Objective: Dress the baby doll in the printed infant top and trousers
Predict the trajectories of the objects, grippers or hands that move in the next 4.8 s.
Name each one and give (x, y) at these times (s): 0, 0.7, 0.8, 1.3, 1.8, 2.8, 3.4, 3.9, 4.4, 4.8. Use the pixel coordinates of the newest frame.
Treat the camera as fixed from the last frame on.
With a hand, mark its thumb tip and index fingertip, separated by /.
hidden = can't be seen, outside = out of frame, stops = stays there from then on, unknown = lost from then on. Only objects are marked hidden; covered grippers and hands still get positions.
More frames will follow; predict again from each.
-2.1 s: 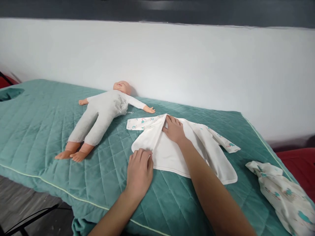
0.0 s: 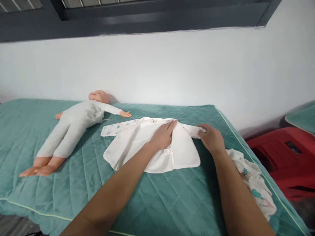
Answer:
baby doll: (80, 118) (80, 118) (80, 118) (80, 118) (80, 118) (80, 118) (80, 118) (80, 118) (79, 112) (89, 115)
printed infant top: (154, 146) (149, 143) (148, 143) (147, 143) (151, 148) (150, 147) (140, 148) stops
left hand: (172, 133)/(177, 121) (174, 133)/(180, 129) (175, 132)/(178, 130) (172, 135)/(175, 129) (145, 127)/(142, 120) (146, 130)/(145, 125) (134, 185)/(137, 165) (24, 185)/(29, 168) (56, 118)/(70, 121) (60, 112)/(81, 119)
right hand: (201, 131)/(198, 125) (191, 128)/(190, 126) (194, 127)/(193, 124) (178, 128)/(176, 122) (152, 127)/(157, 121) (153, 130)/(161, 125) (147, 169)/(152, 151) (110, 173)/(110, 148) (98, 98)/(113, 93) (87, 93)/(96, 96)

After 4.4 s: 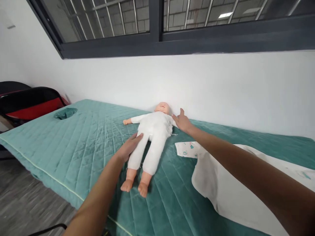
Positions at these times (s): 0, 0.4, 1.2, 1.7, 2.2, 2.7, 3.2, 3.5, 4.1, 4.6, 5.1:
baby doll: (155, 127) (159, 129) (260, 171) (258, 174) (263, 171) (280, 175) (280, 174) (281, 172) (268, 174) (261, 175) (251, 168)
printed infant top: (236, 187) (236, 187) (236, 187) (227, 190) (217, 185) (218, 183) (220, 183) (221, 184) (225, 188) (217, 181) (215, 180)
left hand: (145, 132)/(147, 135) (150, 127)/(159, 134) (278, 186)/(264, 175) (223, 163)/(221, 158) (210, 155)/(209, 156) (202, 149)/(199, 149) (207, 146)/(200, 149) (207, 146)/(200, 149) (213, 150)/(209, 153) (211, 155)/(205, 153) (218, 154)/(214, 157)
right hand: (172, 114)/(182, 109) (163, 108)/(165, 110) (267, 133)/(268, 131) (247, 140)/(242, 133) (217, 146)/(212, 142) (217, 153)/(218, 149) (216, 153)/(217, 148) (217, 153)/(220, 150) (210, 154)/(215, 149) (306, 157)/(297, 153) (301, 162)/(289, 155)

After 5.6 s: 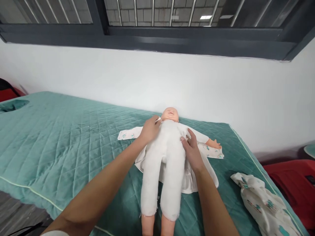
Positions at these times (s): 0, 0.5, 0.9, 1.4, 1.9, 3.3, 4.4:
baby doll: (168, 141) (169, 149) (165, 145) stops
printed infant top: (143, 152) (148, 133) (154, 137) (154, 140) (153, 144) stops
left hand: (160, 120)/(159, 124) (166, 132)/(165, 132) (147, 159)/(151, 146) (144, 158)/(143, 158) (141, 172)/(147, 167) (119, 130)/(123, 123) (144, 148)/(148, 141)
right hand: (181, 136)/(187, 129) (176, 139)/(181, 130) stops

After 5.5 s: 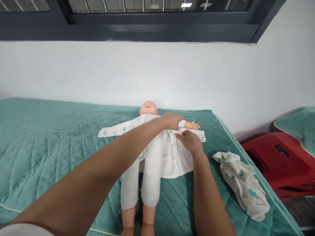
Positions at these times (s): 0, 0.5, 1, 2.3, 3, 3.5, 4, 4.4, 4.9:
baby doll: (154, 146) (151, 148) (150, 150) (145, 142) (146, 140) stops
printed infant top: (172, 154) (179, 145) (178, 144) (145, 139) (139, 141) (134, 139) (138, 140) (141, 143) (141, 143)
left hand: (177, 128)/(180, 124) (178, 131)/(178, 128) (174, 130)/(174, 129) (160, 115)/(158, 118) (140, 118)/(144, 116) (121, 161)/(125, 149) (124, 164)/(127, 154) (116, 169)/(119, 166) (126, 137)/(134, 136)
right hand: (179, 134)/(183, 138) (198, 125)/(204, 131) (199, 117)/(203, 125) (154, 142)/(150, 128) (161, 134)/(159, 129) (157, 152)/(158, 136) (165, 160)/(166, 161) (171, 170)/(173, 176) (169, 136)/(161, 138)

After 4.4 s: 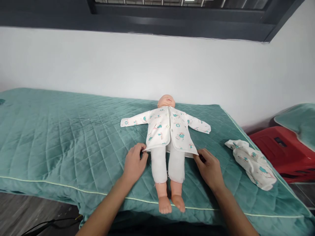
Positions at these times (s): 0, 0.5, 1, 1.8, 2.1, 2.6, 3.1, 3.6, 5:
baby doll: (168, 130) (169, 129) (171, 120) (170, 118) (169, 118) (168, 119) (167, 116) stops
printed infant top: (169, 129) (170, 129) (172, 120) (171, 118) (170, 118) (169, 119) (168, 117) (168, 116) (150, 116)
left hand: (143, 152)/(146, 150) (152, 124)/(156, 124) (158, 109)/(164, 110) (130, 105)/(132, 104) (127, 107)/(129, 106) (127, 109)/(124, 106) (157, 107)/(159, 104) (170, 116)/(171, 107) (138, 111)/(139, 118)
right hand: (194, 153)/(195, 158) (191, 124)/(183, 126) (185, 110)/(178, 112) (200, 110)/(197, 108) (201, 110)/(198, 107) (212, 111)/(209, 110) (174, 108)/(173, 102) (170, 116)/(171, 105) (199, 124)/(197, 123)

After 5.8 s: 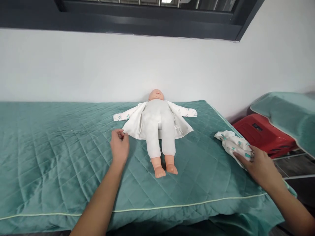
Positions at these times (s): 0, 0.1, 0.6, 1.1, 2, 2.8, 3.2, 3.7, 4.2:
printed infant top: (138, 121) (138, 122) (136, 122) (137, 121) (106, 129) stops
printed infant trousers: (236, 147) (236, 147) (228, 147) (229, 149) (218, 146) (241, 223) hidden (157, 170) (154, 160)
left hand: (126, 133)/(124, 131) (129, 136)/(129, 133) (147, 143)/(149, 141) (146, 140)/(147, 141) (143, 139)/(145, 138) (236, 129)/(188, 122) unknown
right hand: (234, 152)/(243, 151) (232, 152)/(242, 151) (209, 150)/(205, 139) (185, 132)/(190, 128) (223, 145)/(227, 145) unknown

